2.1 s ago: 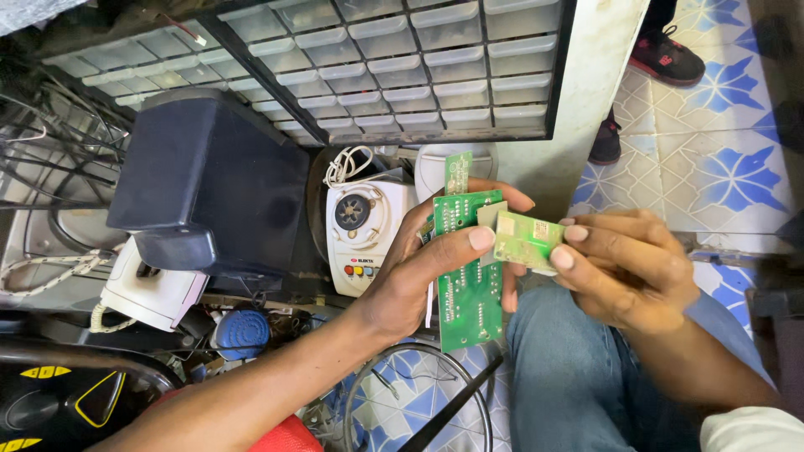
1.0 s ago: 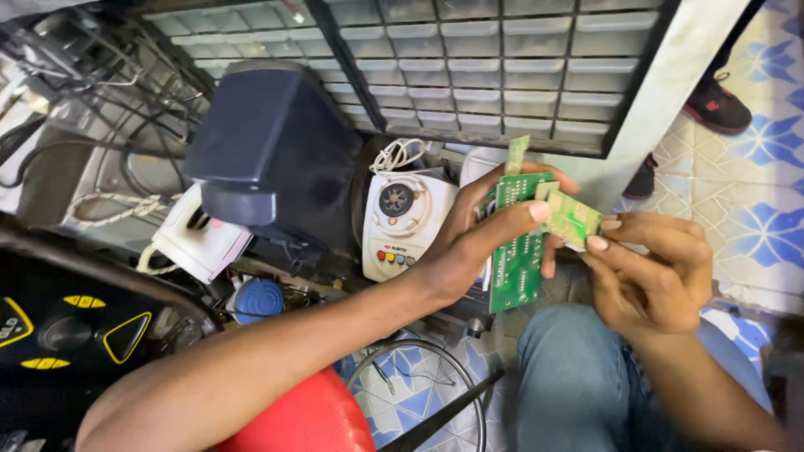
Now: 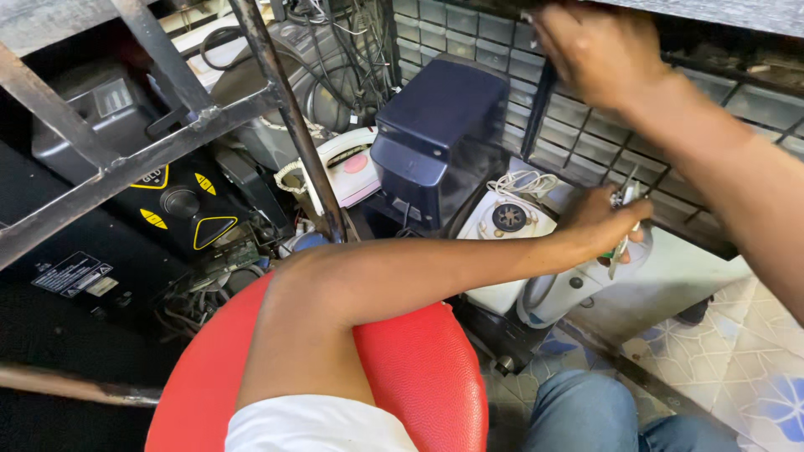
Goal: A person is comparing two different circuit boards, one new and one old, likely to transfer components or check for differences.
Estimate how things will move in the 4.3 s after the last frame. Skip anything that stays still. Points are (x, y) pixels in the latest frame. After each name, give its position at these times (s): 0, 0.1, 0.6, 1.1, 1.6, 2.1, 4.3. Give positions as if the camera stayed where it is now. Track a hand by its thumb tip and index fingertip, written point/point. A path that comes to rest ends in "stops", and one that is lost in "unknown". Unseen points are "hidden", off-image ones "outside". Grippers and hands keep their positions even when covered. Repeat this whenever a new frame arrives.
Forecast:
stack of green circuit boards: (622, 226) (627, 234) (623, 232) (585, 151) (541, 58) (517, 44) (483, 17)
left hand: (648, 208)/(641, 217) (652, 218)/(638, 224) (647, 218)/(634, 223) (580, 114)/(588, 112) (536, 29)/(530, 43) outside (463, 19)/(459, 3)
right hand: (544, 38)/(553, 32) (540, 31)/(546, 25) (539, 35)/(527, 31) (542, 98)/(554, 96) (564, 125)/(553, 40) (522, 76)/(528, 16) (559, 67)/(540, 25)

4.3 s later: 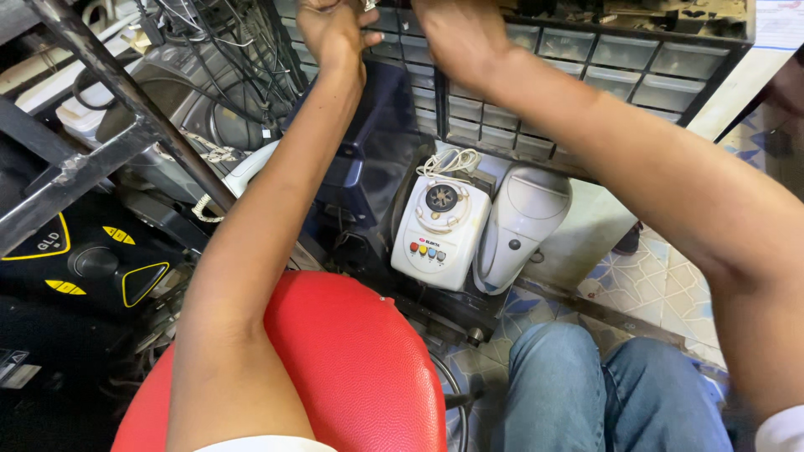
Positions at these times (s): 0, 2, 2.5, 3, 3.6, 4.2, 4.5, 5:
right hand: (448, 41)/(418, 4) outside outside outside outside outside outside outside

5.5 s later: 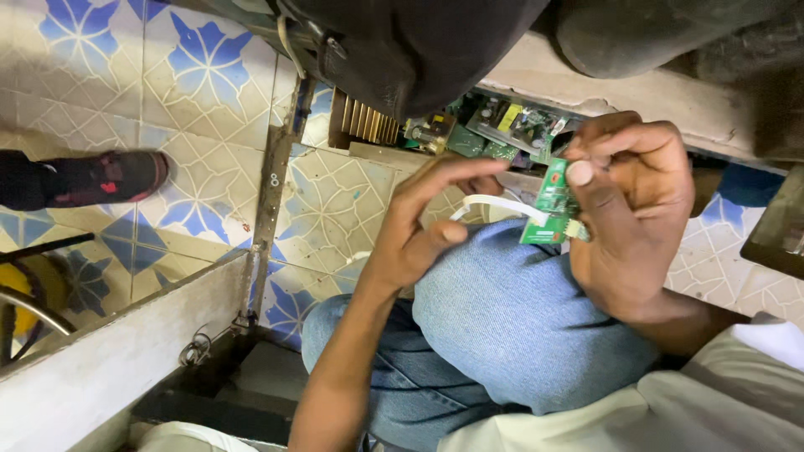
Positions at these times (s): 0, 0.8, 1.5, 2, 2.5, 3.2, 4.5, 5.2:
small green circuit board with white cables: (553, 203) (481, 221) (387, 331) (406, 379) (470, 258) (582, 199) (628, 145) (633, 149)
left hand: (463, 230)/(501, 167) (453, 227)/(453, 231) (333, 284)/(367, 262) (335, 290)/(379, 275) (393, 231)/(431, 232) (526, 138)/(533, 164) (527, 141)/(529, 172) (522, 136)/(524, 131)
right hand: (574, 165)/(604, 157) (547, 210)/(551, 195) (477, 269)/(449, 219) (560, 208)/(554, 122) (568, 227)/(554, 192) (605, 216)/(627, 173) (667, 178)/(634, 156) (686, 165)/(686, 125)

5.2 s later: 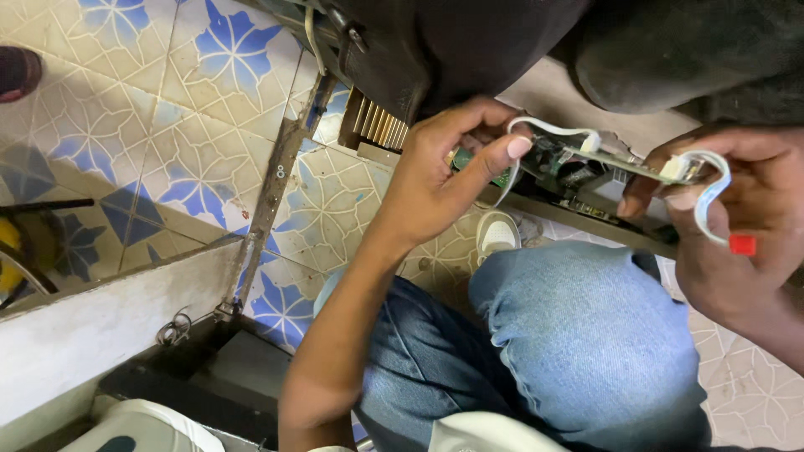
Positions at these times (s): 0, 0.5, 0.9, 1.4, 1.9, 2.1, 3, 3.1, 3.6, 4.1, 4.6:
small green circuit board with white cables: (626, 164) (675, 103) (548, 162) (551, 206) (574, 197) (570, 192) (568, 201) (567, 200) hidden hidden hidden
green power board with yellow transformer: (553, 157) (553, 157) (553, 157) (553, 157) (553, 157) (553, 157) (445, 139) (450, 155) (534, 138) (558, 141) (568, 148)
left hand: (521, 142)/(525, 140) (452, 163)/(475, 151) (447, 163)/(464, 153) (383, 162)/(404, 144) (445, 140)/(445, 135) (501, 149)/(479, 125) (457, 184)/(419, 148) (459, 214)/(431, 143) (505, 211)/(520, 98) (519, 213)/(523, 102) (511, 209)/(526, 112)
right hand: (678, 193)/(683, 156) (672, 155)/(723, 125) (573, 203)/(579, 162) (571, 219)/(585, 218) (586, 232)/(611, 216) (581, 232)/(599, 220) (580, 248)/(592, 223) (569, 234)/(572, 182) (561, 214)/(554, 199) (571, 222)/(548, 187) (565, 231)/(558, 200)

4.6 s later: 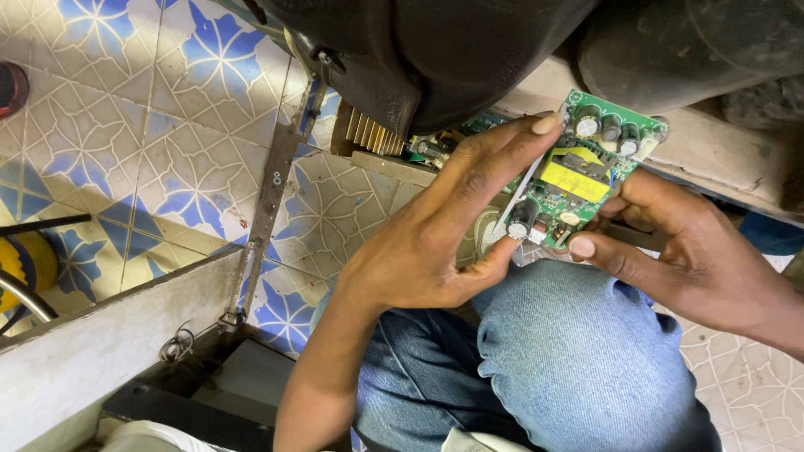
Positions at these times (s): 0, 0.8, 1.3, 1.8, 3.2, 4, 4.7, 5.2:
green power board with yellow transformer: (582, 173) (580, 172) (546, 171) (552, 190) (441, 150) stops
white and green circuit board with digit display: hidden hidden hidden hidden (521, 157) (502, 155) (494, 169) (566, 188)
left hand: (520, 234)/(535, 137) (523, 226)/(538, 130) (554, 212)/(513, 126) (530, 231)/(530, 144) (500, 160)/(507, 151) (508, 183)/(484, 147) (484, 217)/(476, 137) (531, 245)/(517, 184)
right hand: (578, 252)/(569, 217) (572, 244)/(583, 210) (555, 247)/(579, 223) (549, 251)/(605, 247) (653, 181)/(651, 186) (642, 182)/(638, 184) (617, 181)/(625, 181) (674, 172)/(666, 136)

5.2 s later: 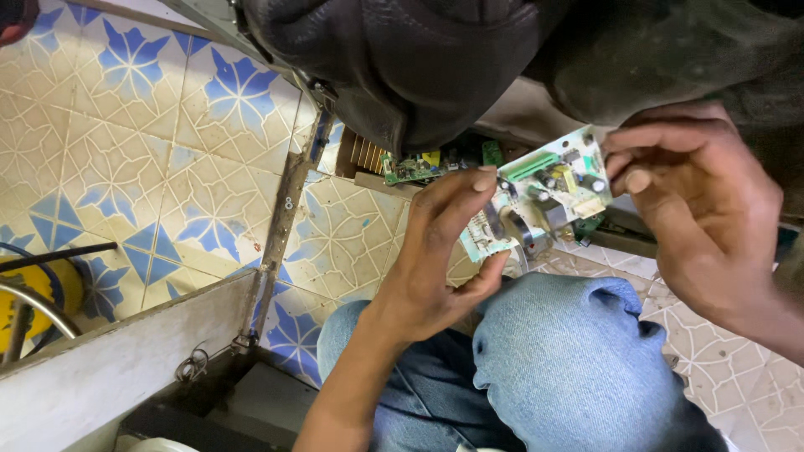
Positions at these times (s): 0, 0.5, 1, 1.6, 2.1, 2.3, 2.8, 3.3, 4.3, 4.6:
white and green circuit board with digit display: (538, 195) (545, 196) (546, 193) (549, 196) (547, 208) (541, 211) (538, 216) (541, 215) (540, 217) (526, 216)
left hand: (510, 248)/(482, 189) (510, 246)/(488, 200) (511, 246)/(485, 192) (515, 258)/(477, 180) (471, 225)/(494, 194) (465, 218)/(496, 217) (456, 213)/(490, 225) (456, 214)/(490, 226) (454, 216)/(487, 217) (448, 219)/(480, 209)
right hand: (632, 176)/(620, 144) (649, 172)/(648, 148) (648, 171)/(654, 145) (643, 171)/(652, 148) (611, 190)/(624, 151) (611, 198)/(613, 146) (611, 203)/(609, 147) (620, 201)/(608, 151) (629, 200)/(607, 160) (627, 207)/(603, 155)

